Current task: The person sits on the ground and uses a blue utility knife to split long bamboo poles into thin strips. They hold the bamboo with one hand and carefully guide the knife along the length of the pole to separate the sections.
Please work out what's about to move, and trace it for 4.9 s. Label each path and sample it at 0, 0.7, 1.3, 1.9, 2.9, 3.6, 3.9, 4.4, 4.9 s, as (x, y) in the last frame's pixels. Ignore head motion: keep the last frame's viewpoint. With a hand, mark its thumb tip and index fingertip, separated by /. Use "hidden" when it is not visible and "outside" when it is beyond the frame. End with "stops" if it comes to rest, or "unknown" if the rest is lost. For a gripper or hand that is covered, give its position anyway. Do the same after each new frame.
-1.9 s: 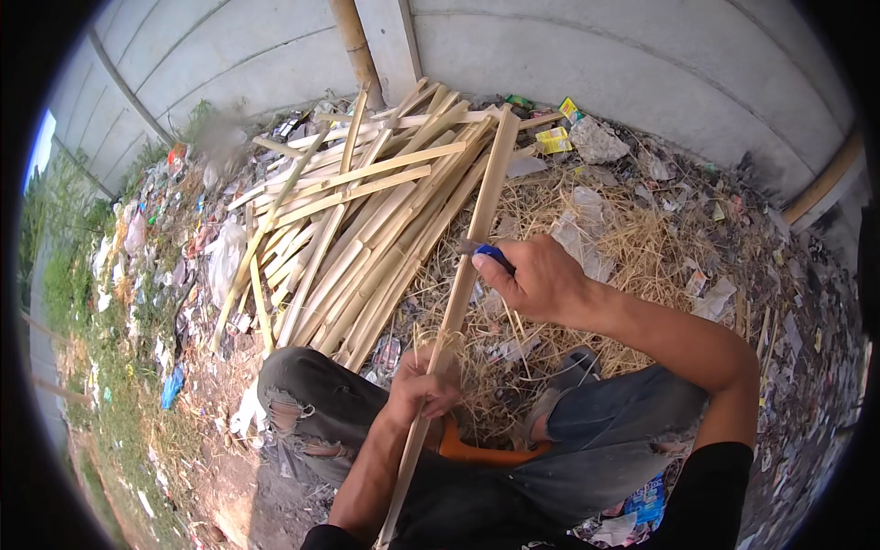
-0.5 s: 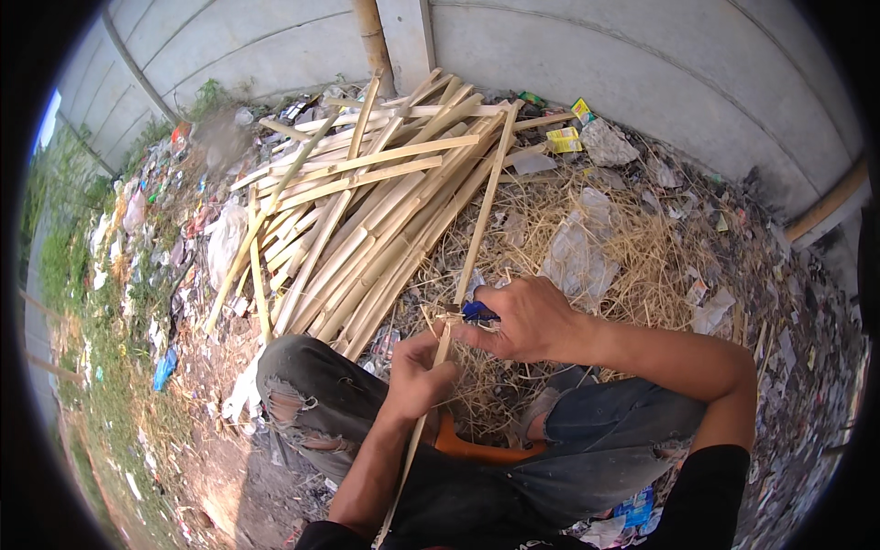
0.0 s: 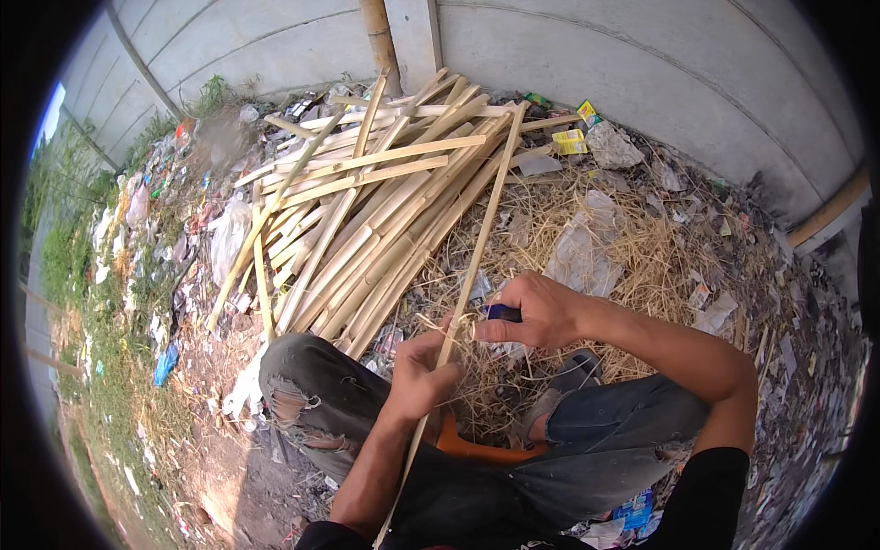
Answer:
long bamboo strip: (452, 330) (450, 331) (440, 329) (444, 330) (455, 326) (462, 329) (464, 326) (441, 340) (441, 344)
blue utility knife: (502, 313) (506, 239) (472, 314) (498, 320) (479, 337) (504, 359) (505, 357) (487, 347) (481, 353)
left hand: (459, 370)/(467, 336) (458, 367)/(456, 309) (453, 366)/(464, 328) (455, 372)/(459, 317) (464, 354)/(465, 316) (471, 360)/(478, 341) (471, 356)/(476, 345) (461, 336)/(462, 346) (461, 338)/(460, 350)
right hand: (476, 325)/(514, 321) (489, 261)/(509, 266) (463, 326)/(483, 322) (478, 343)/(518, 339) (471, 347)/(488, 365) (481, 360)/(489, 385) (476, 351)/(498, 380) (459, 335)/(484, 366) (459, 335)/(483, 368)

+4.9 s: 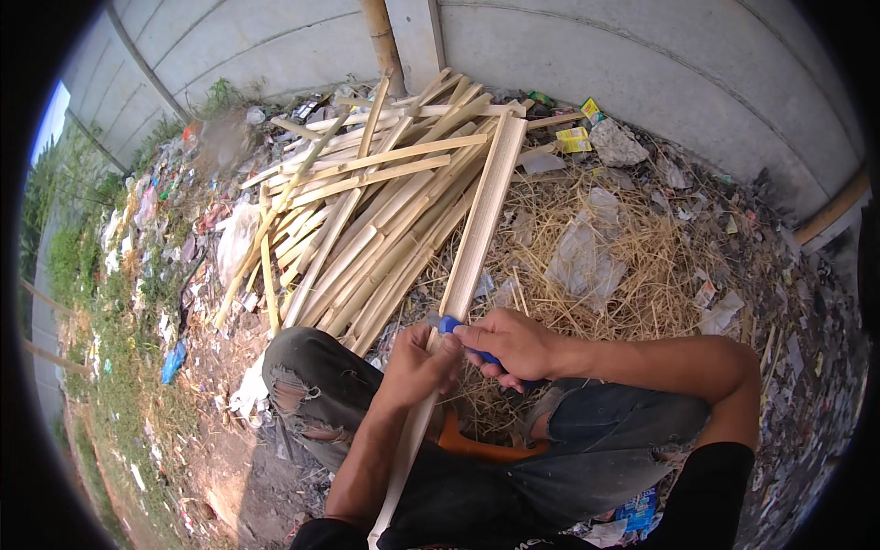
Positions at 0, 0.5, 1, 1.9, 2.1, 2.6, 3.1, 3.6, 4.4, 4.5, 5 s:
long bamboo strip: (441, 340) (448, 342) (438, 346) (437, 354) (440, 363) (434, 369) (431, 374) (430, 378) (428, 390) stops
blue utility knife: (480, 349) (500, 340) (478, 343) (485, 349) (496, 341) (486, 345) (480, 339) (481, 338) stops
left hand: (460, 334)/(460, 346) (465, 338)/(469, 331) (463, 329)/(458, 338) (454, 323)/(460, 339) (461, 325)/(466, 334) (455, 320)/(462, 335) (458, 320)/(460, 348) (455, 316)/(460, 344) (460, 319)/(462, 325) (459, 316)/(460, 325) (455, 314)/(466, 340)
right hand: (457, 330)/(481, 363) (469, 325)/(498, 358) (458, 320)/(477, 355) (457, 326)/(482, 362) (464, 316)/(490, 354) (457, 321)/(480, 358) (456, 309)/(476, 351) stops

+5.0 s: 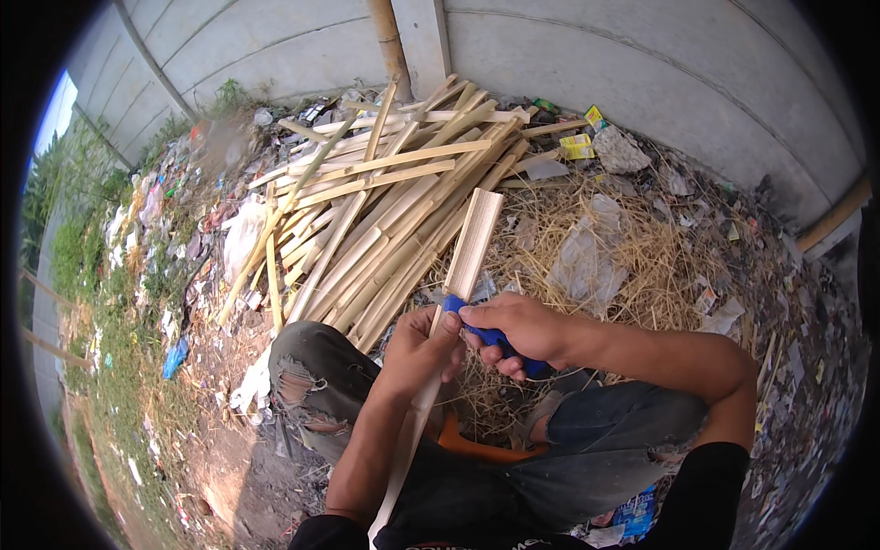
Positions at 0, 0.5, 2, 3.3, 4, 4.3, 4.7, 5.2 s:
long bamboo strip: (428, 390) (428, 392) (417, 404) (413, 415) (417, 418) (419, 416) (415, 416) (412, 423)
blue utility knife: (488, 334) (494, 343) (500, 337) (513, 340) (502, 353) (497, 346) (476, 337) (490, 333)
left hand: (457, 312)/(468, 339) (459, 319)/(464, 325) (465, 315)/(462, 338) (471, 356)/(469, 351) (487, 376)/(480, 318) (475, 338)/(474, 339) (465, 324)/(461, 341) (466, 321)/(460, 339)
right hand: (464, 310)/(478, 347) (465, 319)/(483, 355) (467, 314)/(492, 351) (481, 332)/(518, 363) (470, 344)/(509, 373) (462, 326)/(486, 364) (457, 313)/(475, 352) (464, 309)/(492, 346)

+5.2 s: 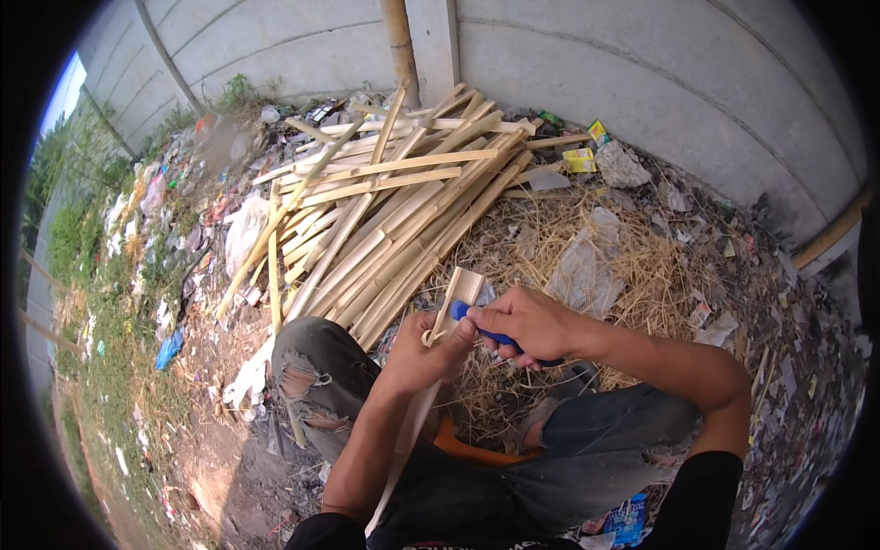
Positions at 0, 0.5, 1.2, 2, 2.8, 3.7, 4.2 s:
long bamboo strip: (414, 421) (413, 423) (409, 423) (423, 416) (434, 395) (444, 391) (433, 393)
blue utility knife: (495, 334) (507, 325) (530, 258) (508, 272) (511, 289) (556, 246) (502, 286)
left hand: (471, 322)/(464, 340) (470, 313)/(465, 347) (438, 298)/(471, 326) (451, 304)/(479, 331) (467, 329)/(482, 339) (456, 331)/(481, 353) (459, 330)/(474, 323)
right hand: (470, 310)/(496, 347) (474, 303)/(504, 344) (523, 221)/(510, 263) (474, 302)/(501, 286) (508, 298)/(533, 307) (548, 254)/(571, 278) (492, 302)/(522, 303)

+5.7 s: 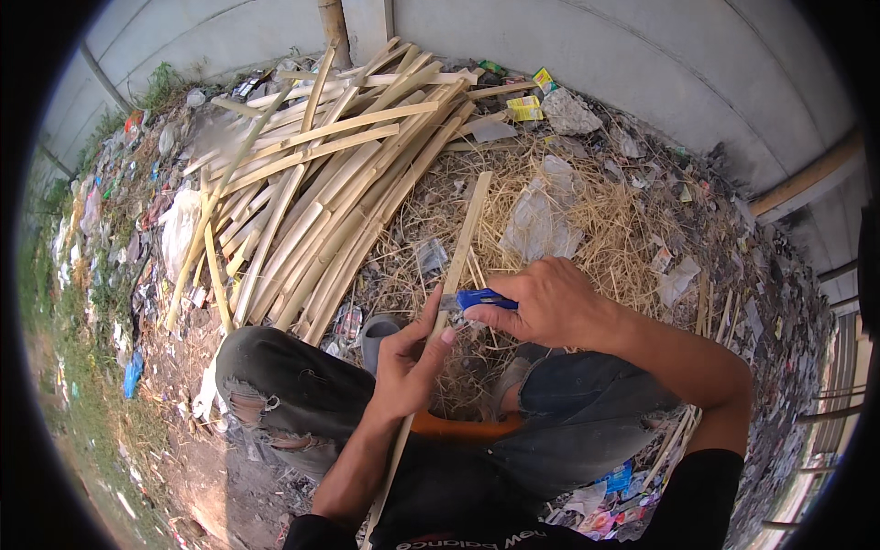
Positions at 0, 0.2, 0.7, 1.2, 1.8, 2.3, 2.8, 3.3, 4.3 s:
long bamboo strip: (419, 378) (415, 368) (426, 368) (440, 373) (430, 366) (429, 367) (431, 366) (423, 363) (446, 341)
blue utility knife: (481, 298) (476, 277) (569, 203) (543, 221) (516, 208) (466, 306) (499, 220) (466, 266) (512, 208)
left hand: (446, 337)/(439, 296) (443, 330)/(432, 288) (445, 346)/(437, 304) (453, 355)/(455, 312) (436, 342)/(453, 321) (435, 334)/(450, 324) (427, 330)/(447, 327) (415, 325)/(440, 327) (466, 360)/(447, 295)
right hand: (471, 321)/(504, 302) (465, 294)/(504, 280) (555, 210)/(560, 222) (527, 227)/(535, 239) (503, 207)/(511, 234) (458, 312)/(483, 312) (481, 235)/(495, 256) (452, 285)/(479, 298) (488, 225)/(511, 247)

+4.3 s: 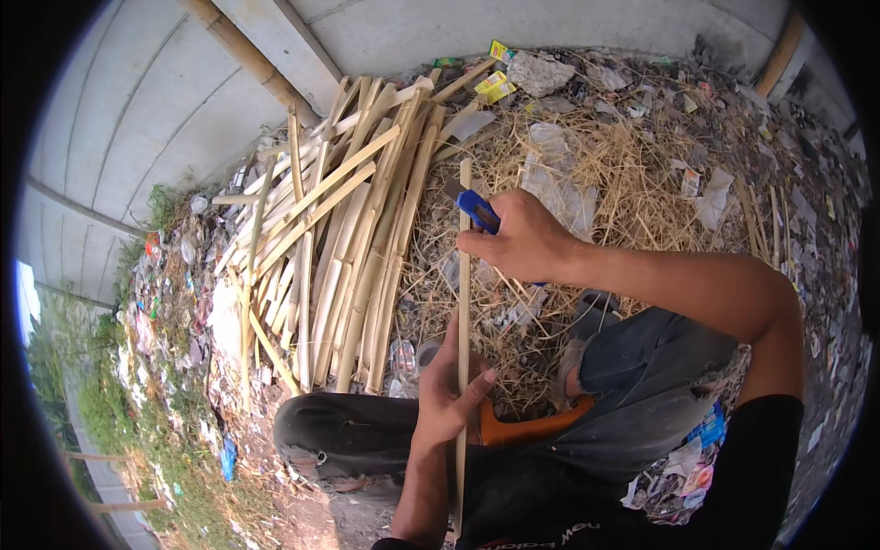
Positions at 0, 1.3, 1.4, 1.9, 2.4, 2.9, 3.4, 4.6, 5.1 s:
long bamboo strip: (463, 364) (458, 323) (474, 322) (470, 324) (475, 322) (468, 323) (450, 326) stops
blue utility knife: (481, 213) (527, 103) (519, 115) (486, 207) (489, 152) (471, 180) (452, 289) (443, 271) (451, 238)
left hand: (492, 375)/(459, 316) (483, 386)/(453, 328) (491, 389)/(465, 332) (486, 382)/(459, 327) (487, 383)/(465, 328) (482, 382)/(460, 326) (479, 380)/(455, 322) (469, 386)/(466, 346) (472, 385)/(470, 347)
right hand: (462, 241)/(497, 251) (524, 97)/(550, 129) (515, 110)/(546, 138) (489, 187)/(528, 206) (486, 153)/(517, 175) (474, 181)/(505, 197) (452, 290)/(486, 291) (445, 281)/(476, 279) (451, 240)/(478, 251)

